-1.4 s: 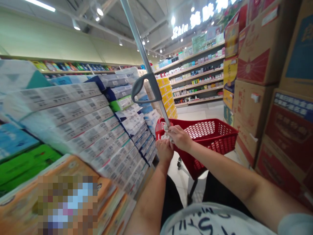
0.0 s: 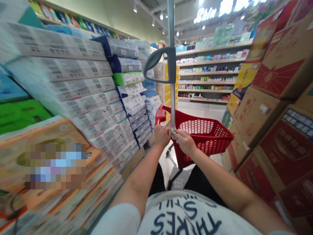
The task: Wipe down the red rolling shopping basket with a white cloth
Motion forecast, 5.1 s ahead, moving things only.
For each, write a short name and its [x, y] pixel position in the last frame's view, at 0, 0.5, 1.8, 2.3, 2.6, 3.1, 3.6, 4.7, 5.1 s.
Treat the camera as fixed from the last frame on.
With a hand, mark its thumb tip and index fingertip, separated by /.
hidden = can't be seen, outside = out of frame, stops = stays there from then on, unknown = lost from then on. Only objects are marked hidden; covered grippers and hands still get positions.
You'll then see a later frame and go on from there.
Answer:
red shopping cart: [195, 140] [193, 140] [193, 135] [193, 135] [193, 135] [193, 136] [193, 135] [190, 129] [190, 127]
white cloth: [173, 133] [174, 135] [174, 133] [176, 141] [176, 141] [177, 140] [177, 140] [174, 138] [175, 143]
left hand: [170, 129]/[168, 133] [170, 130]/[168, 133] [172, 132]/[172, 129] [170, 129]/[172, 129] [170, 129]/[172, 129] [170, 131]/[171, 128] [169, 132]/[171, 126] [166, 125]/[167, 121] [166, 124]/[168, 119]
right hand: [177, 134]/[172, 134] [175, 138]/[171, 139] [177, 139]/[171, 134] [175, 146]/[169, 145] [174, 146]/[169, 144] [173, 145]/[169, 143] [176, 149]/[170, 148] [173, 144]/[167, 142] [174, 147]/[169, 145]

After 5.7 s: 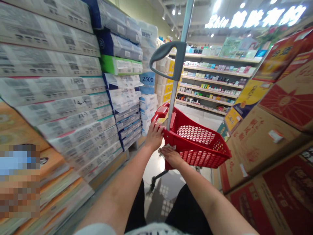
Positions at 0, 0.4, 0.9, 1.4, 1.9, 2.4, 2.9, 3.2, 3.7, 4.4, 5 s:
white cloth: [167, 149] [168, 148] [168, 152] [172, 144] [170, 141] [171, 137] [172, 131] [172, 134] [172, 135] [178, 136] [176, 136]
left hand: [162, 133]/[164, 128] [163, 133]/[165, 128] [163, 134]/[165, 129] [165, 135]/[167, 129] [165, 136]/[166, 130] [164, 136]/[165, 131] [162, 137]/[164, 131] [161, 137]/[163, 132] [159, 136]/[161, 131] [159, 137]/[160, 130] [166, 146]/[173, 137]
right hand: [165, 158]/[159, 154] [165, 157]/[160, 153] [166, 159]/[162, 157] [167, 149]/[164, 148] [170, 145]/[167, 143] [172, 139]/[169, 135] [173, 134]/[169, 132] [171, 137]/[169, 134] [173, 141]/[171, 135] [178, 143]/[175, 136] [177, 145]/[174, 136]

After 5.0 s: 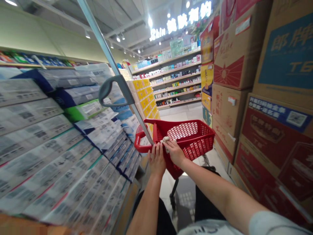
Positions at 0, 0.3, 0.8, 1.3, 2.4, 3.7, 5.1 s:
red shopping cart: [179, 141] [179, 141] [179, 142] [179, 142] [177, 144] [175, 144] [173, 150]
white cloth: [166, 142] [168, 140] [166, 142] [173, 143] [172, 146] [172, 148] [168, 153]
left hand: [161, 155]/[162, 144] [162, 155]/[161, 144] [160, 157]/[161, 145] [162, 157]/[161, 145] [159, 160]/[157, 148] [169, 153]/[171, 143] [165, 160]/[166, 150]
right hand: [171, 148]/[164, 142] [170, 149]/[165, 141] [171, 149]/[163, 143] [174, 149]/[167, 142] [174, 151]/[167, 145] [172, 148]/[166, 143] [185, 155]/[179, 146]

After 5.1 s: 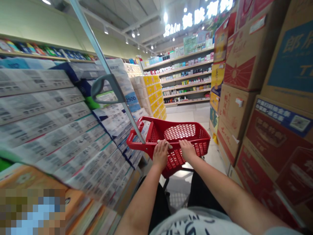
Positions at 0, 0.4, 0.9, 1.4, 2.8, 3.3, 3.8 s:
white cloth: [168, 145] [166, 145] [169, 147] [171, 150] [177, 149] [177, 143] [176, 134]
left hand: [166, 151]/[167, 142] [163, 148]/[164, 142] [165, 149]/[166, 142] [168, 150]/[169, 141] [175, 150]/[176, 141] [175, 144]/[172, 133] [169, 149]/[166, 140]
right hand: [185, 149]/[180, 141] [185, 150]/[179, 141] [184, 150]/[180, 141] [183, 150]/[179, 142] [186, 149]/[182, 141] [182, 150]/[179, 140] [176, 136]/[175, 131]

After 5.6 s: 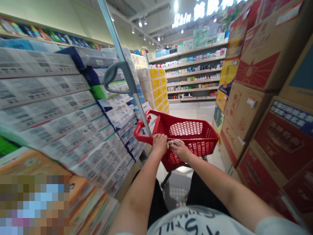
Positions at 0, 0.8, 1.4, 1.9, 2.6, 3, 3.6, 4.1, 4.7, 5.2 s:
white cloth: [171, 144] [168, 153] [171, 150] [171, 146] [172, 146] [175, 149] [175, 145] [176, 148] [171, 148] [169, 154]
right hand: [172, 150]/[170, 152] [169, 154]/[170, 157] [173, 153]/[173, 154] [174, 150]/[172, 149] [176, 149]/[175, 149] [178, 149]/[177, 150] [179, 146]/[177, 145] [181, 146]/[178, 147] [175, 151]/[173, 152] [174, 154]/[171, 153]

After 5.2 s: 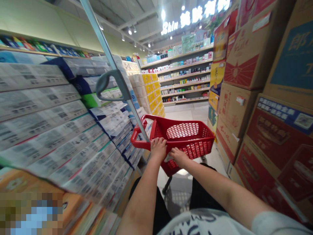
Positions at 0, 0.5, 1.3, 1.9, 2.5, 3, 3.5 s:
white cloth: [168, 157] [167, 156] [176, 160] [170, 147] [173, 144] [171, 146] [171, 153]
right hand: [173, 156]/[170, 156] [171, 158]/[170, 159] [177, 156]/[176, 157] [174, 147]/[172, 147] [177, 144]/[174, 142] [178, 149]/[172, 148] [174, 153]/[172, 153]

